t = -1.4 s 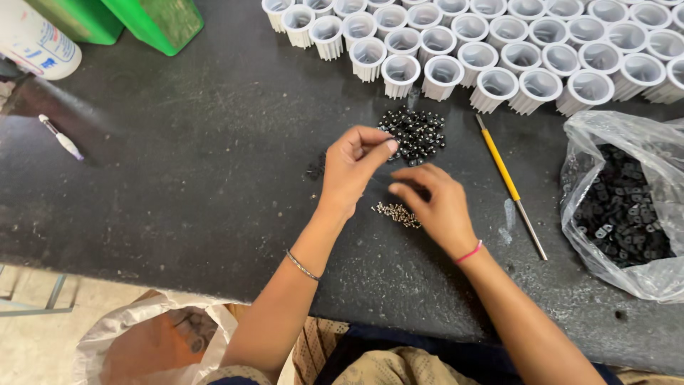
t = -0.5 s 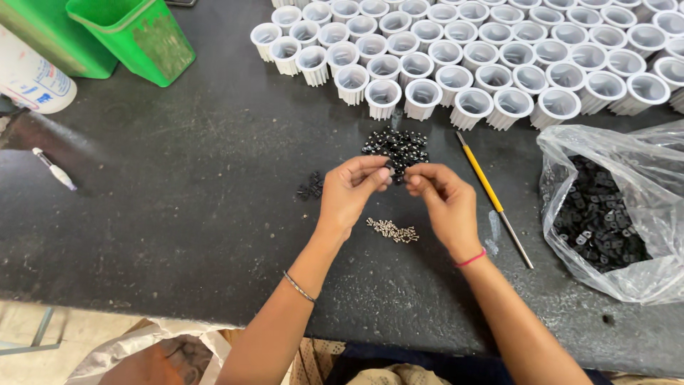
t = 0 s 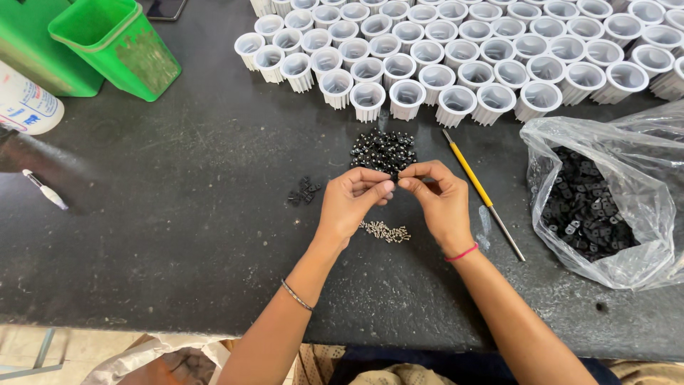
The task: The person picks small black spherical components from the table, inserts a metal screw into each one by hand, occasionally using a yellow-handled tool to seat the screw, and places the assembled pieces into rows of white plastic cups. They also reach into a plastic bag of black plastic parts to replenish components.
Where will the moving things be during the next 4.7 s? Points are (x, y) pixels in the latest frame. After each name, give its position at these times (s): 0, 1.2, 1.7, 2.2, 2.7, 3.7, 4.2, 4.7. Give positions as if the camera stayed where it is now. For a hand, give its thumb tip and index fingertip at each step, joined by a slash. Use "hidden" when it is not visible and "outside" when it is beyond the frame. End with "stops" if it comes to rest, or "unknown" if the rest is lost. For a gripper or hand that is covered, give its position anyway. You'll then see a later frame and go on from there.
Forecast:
small black plastic part: hidden hidden hidden hidden (316, 166) (380, 182) (385, 185) (388, 187)
left hand: (388, 185)/(388, 180) (374, 174)/(371, 160) (288, 170)/(285, 163) (305, 183)/(305, 183) (311, 166)/(309, 167) (374, 188)/(375, 178) (380, 190)/(380, 183) (382, 193)/(382, 186)
right hand: (403, 181)/(404, 177) (405, 178)/(403, 167) (399, 182)/(394, 178) (352, 224)/(357, 211) (342, 234)/(339, 227) (398, 183)/(397, 176) (392, 193)/(394, 186) (394, 193)/(396, 184)

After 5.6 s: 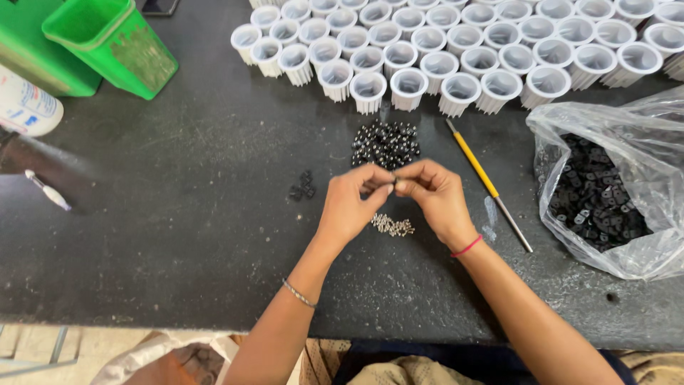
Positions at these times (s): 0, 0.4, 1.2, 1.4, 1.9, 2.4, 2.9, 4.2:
small black plastic part: (393, 182) (362, 162) (335, 148) (341, 152) (349, 156) (362, 158) (362, 158) (390, 176)
tiny metal screw: (393, 182) (363, 162) hidden hidden hidden hidden hidden hidden
left hand: (388, 185)/(390, 177) (354, 165)/(355, 159) (334, 156)/(340, 146) (342, 157)/(345, 151) (353, 159)/(351, 156) (359, 165)/(362, 153) (362, 166)/(360, 154) (385, 183)/(383, 177)
right hand: (400, 183)/(397, 174) (369, 209)/(371, 196) (359, 223)/(358, 214) (362, 223)/(360, 215) (366, 226)/(370, 217) (366, 230)/(369, 220) (373, 209)/(376, 198) (397, 181)/(405, 167)

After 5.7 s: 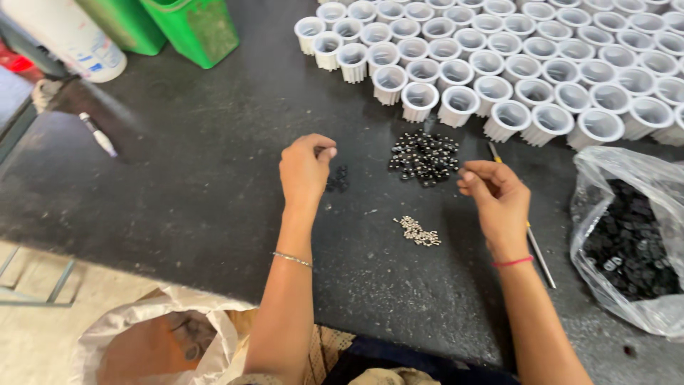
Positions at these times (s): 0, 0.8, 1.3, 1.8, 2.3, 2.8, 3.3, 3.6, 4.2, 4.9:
small black plastic part: hidden hidden (402, 164) (430, 180) (435, 181) (439, 185) (447, 188) (437, 170) (393, 150) (423, 164)
tiny metal screw: hidden hidden hidden (441, 183) (437, 184) (439, 186) (447, 188) (437, 170) (393, 150) hidden
left hand: (331, 149)/(330, 143) (366, 157)/(361, 153) (399, 166)/(399, 161) (424, 183)/(426, 174) (430, 187)/(429, 181) (433, 190)/(433, 185) (442, 193)/(442, 185) (428, 174)/(428, 166) (381, 150)/(387, 150) (423, 168)/(430, 159)
right hand: (469, 174)/(468, 166) (427, 213)/(424, 204) (424, 206)/(423, 201) (448, 186)/(448, 181) (442, 187)/(443, 182) (445, 191)/(442, 180) (451, 190)/(449, 186) (441, 188)/(440, 176) (403, 221)/(407, 213) (453, 183)/(448, 174)

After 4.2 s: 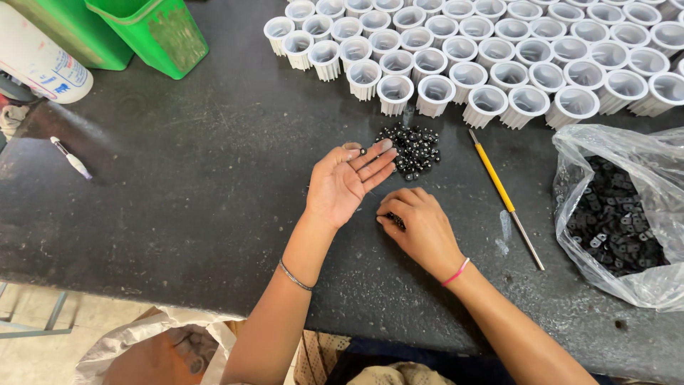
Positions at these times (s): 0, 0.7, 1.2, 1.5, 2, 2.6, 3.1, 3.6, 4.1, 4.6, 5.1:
small black plastic part: (362, 152) (396, 162) (419, 177) (417, 178) (422, 182) (418, 185) hidden hidden hidden hidden hidden
small black plastic part: hidden hidden hidden hidden hidden hidden hidden hidden (358, 162) (376, 161) (398, 171)
left hand: (351, 153)/(356, 153) (396, 167)/(403, 156) (413, 183)/(414, 177) (413, 184)/(412, 179) (416, 187)/(417, 180) (414, 191)/(411, 180) (328, 149)/(330, 143) (323, 183)/(315, 178) (355, 161)/(345, 159) (373, 165)/(373, 152) (393, 176)/(394, 166)
right hand: (381, 222)/(384, 214) (427, 179)/(422, 170) (425, 183)/(430, 177) (422, 184)/(427, 178) (426, 186)/(426, 173) (424, 189)/(423, 181) (435, 172)/(434, 163) (425, 179)/(423, 172) (393, 217)/(395, 204) (390, 222)/(392, 214) (417, 187)/(423, 181)

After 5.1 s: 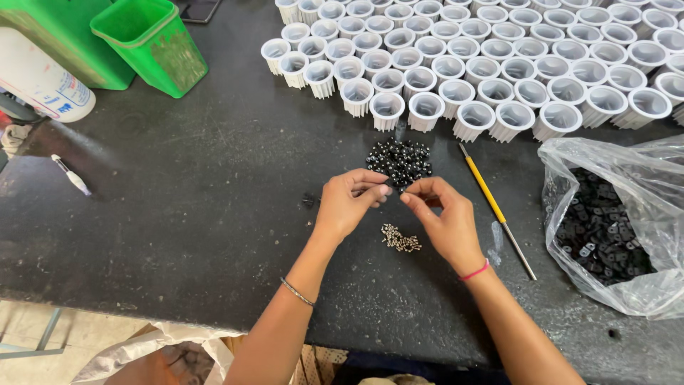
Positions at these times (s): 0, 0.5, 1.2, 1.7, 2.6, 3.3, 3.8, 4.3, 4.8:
small black plastic part: (388, 184) (399, 192) (403, 198) (407, 190) (376, 171) (409, 187) (411, 191) (413, 196) (415, 201)
left hand: (383, 189)/(384, 180) (392, 199)/(391, 193) (397, 204)/(396, 196) (401, 196)/(400, 187) (375, 175)/(379, 164) (405, 192)/(402, 187) (408, 198)/(406, 192) (408, 202)/(408, 197) (411, 206)/(409, 201)
right hand: (406, 199)/(411, 193) (404, 197)/(409, 194) (409, 201)/(406, 194) (412, 194)/(411, 184) (398, 209)/(396, 205) (422, 191)/(420, 183) (419, 195)/(420, 189) (420, 199)/(417, 190) (420, 202)/(420, 199)

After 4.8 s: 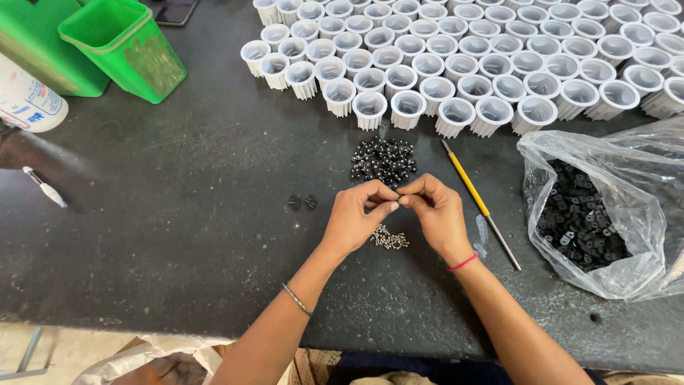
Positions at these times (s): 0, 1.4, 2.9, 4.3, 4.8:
small black plastic part: hidden hidden (383, 192) (392, 191) (363, 175)
left hand: (395, 204)/(393, 199) (307, 208)/(299, 200) (378, 191)/(379, 182) (388, 199)/(388, 190) (356, 178)/(353, 174)
right hand: (404, 200)/(404, 197) (422, 170)/(453, 138) (395, 208)/(395, 200) (399, 195)/(396, 187) (375, 227)/(363, 221)

